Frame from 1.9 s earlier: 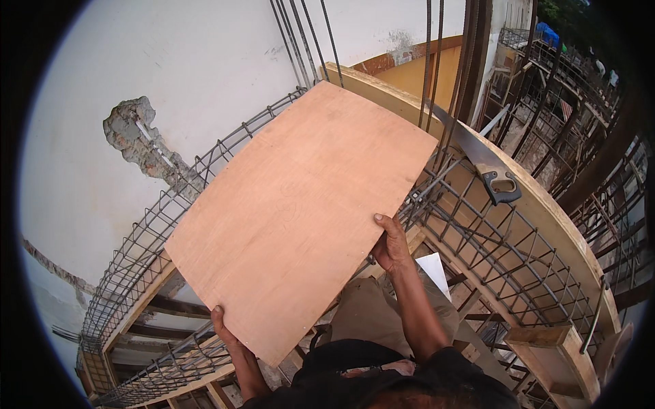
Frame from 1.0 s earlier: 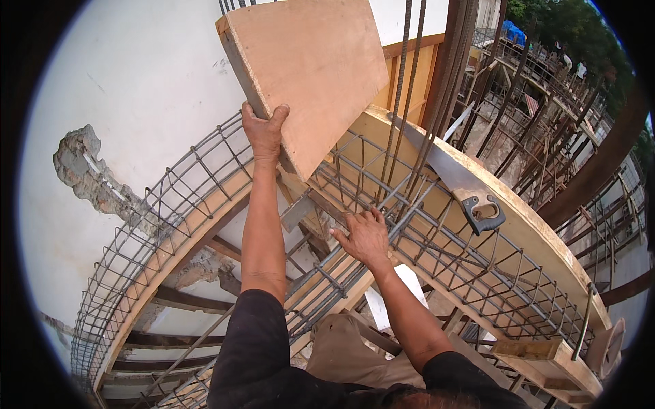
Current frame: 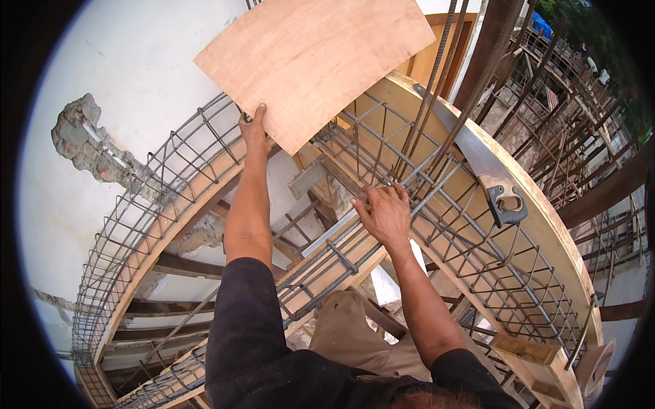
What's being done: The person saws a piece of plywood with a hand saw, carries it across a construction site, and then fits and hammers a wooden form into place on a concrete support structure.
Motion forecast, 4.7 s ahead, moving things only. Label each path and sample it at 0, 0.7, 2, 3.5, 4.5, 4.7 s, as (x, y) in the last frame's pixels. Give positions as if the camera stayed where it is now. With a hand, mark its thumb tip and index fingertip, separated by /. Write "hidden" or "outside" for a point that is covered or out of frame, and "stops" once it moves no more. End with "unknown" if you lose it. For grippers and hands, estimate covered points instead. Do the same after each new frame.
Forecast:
plywood form panel: (312, 56) (305, 71) stops
left hand: (265, 106)/(248, 112) (328, 285)/(309, 237) (328, 283)/(308, 248) (326, 287)/(312, 243) (321, 276)/(307, 237) (320, 278)/(306, 237)
right hand: (356, 201)/(369, 193) (448, 352)/(463, 342) (449, 352)/(454, 350) (463, 351)/(469, 342) (456, 348)/(461, 343) (455, 349)/(460, 345)

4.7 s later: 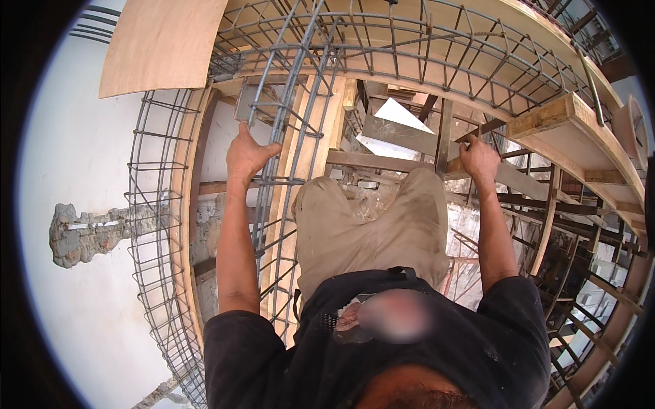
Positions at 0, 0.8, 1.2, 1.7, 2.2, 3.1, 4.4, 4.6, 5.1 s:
left hand: (275, 147)/(246, 127) (284, 144)/(254, 131) (282, 144)/(252, 131) (286, 141)/(259, 126) (281, 138)/(254, 122) (282, 139)/(251, 122) (269, 125)/(255, 122) (267, 122)/(257, 120) (264, 120)/(255, 117)
right hand: (465, 146)/(468, 141) (469, 143)/(474, 139) (470, 141)/(474, 137) (476, 138)/(480, 135) (479, 134)/(483, 128) (470, 154)/(475, 145) (392, 210)/(405, 194) (395, 210)/(407, 193) (397, 214)/(407, 195)

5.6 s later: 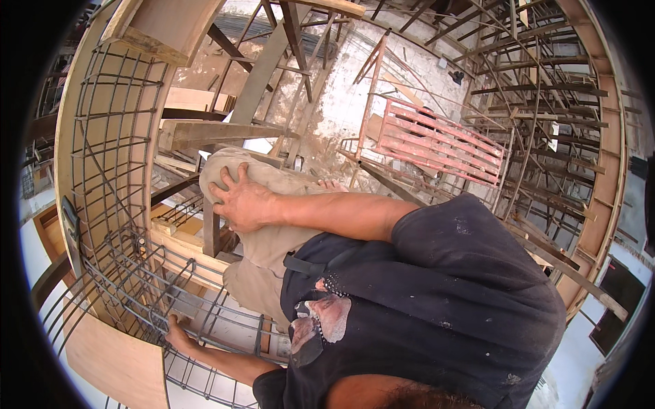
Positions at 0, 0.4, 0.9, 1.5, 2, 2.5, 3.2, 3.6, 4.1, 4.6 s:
left hand: (174, 314)/(178, 320) (172, 313)/(174, 321) (173, 313)/(174, 324) (173, 316)/(175, 322) (177, 318)/(176, 323) (180, 311)/(173, 325) (170, 302)/(171, 321) (148, 285)/(141, 303) stops
right hand: (232, 227)/(220, 206) (234, 230)/(221, 211) (232, 246)/(213, 228) (232, 248)/(212, 229) (227, 233)/(215, 214) (228, 218)/(220, 200) (177, 152)/(182, 131) (180, 149)/(184, 133) (182, 140)/(186, 129) (183, 141)/(188, 128)

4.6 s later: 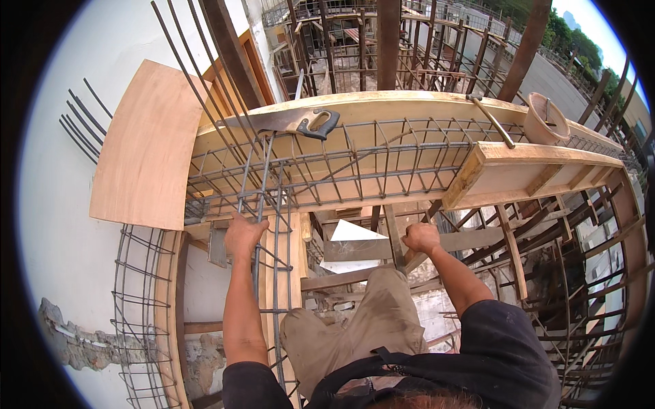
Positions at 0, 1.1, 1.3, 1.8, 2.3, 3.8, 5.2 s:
left hand: (266, 225)/(239, 219) (258, 228)/(231, 215) (261, 226)/(233, 214) (256, 218)/(234, 206) (262, 219)/(233, 201) (262, 222)/(235, 217) (265, 222)/(239, 217)
right hand: (404, 239)/(412, 237) (405, 235)/(410, 235) (404, 234)/(408, 234) (391, 239)/(400, 229) (368, 329)/(378, 301) (371, 306)/(389, 283) (371, 305)/(391, 281)

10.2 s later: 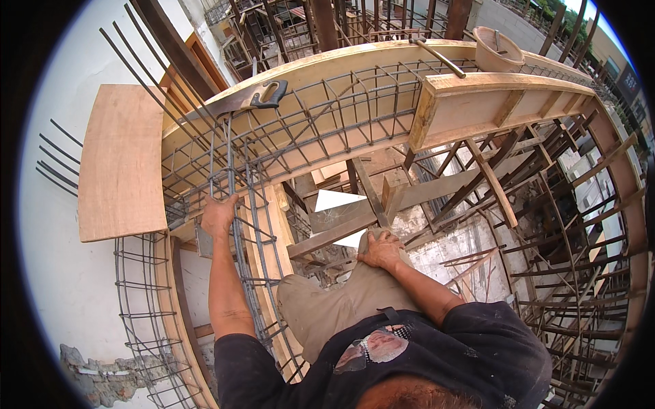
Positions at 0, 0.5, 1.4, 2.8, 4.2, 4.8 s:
left hand: (236, 196)/(210, 199) (237, 196)/(211, 199) (236, 196)/(211, 199) (237, 196)/(212, 199) (231, 195)/(203, 195) (222, 198)/(210, 195)
right hand: (359, 257)/(373, 231) (359, 257)/(373, 231) (359, 257)/(373, 231) (359, 257)/(373, 231) (359, 256)/(367, 234) (414, 282)/(417, 275)

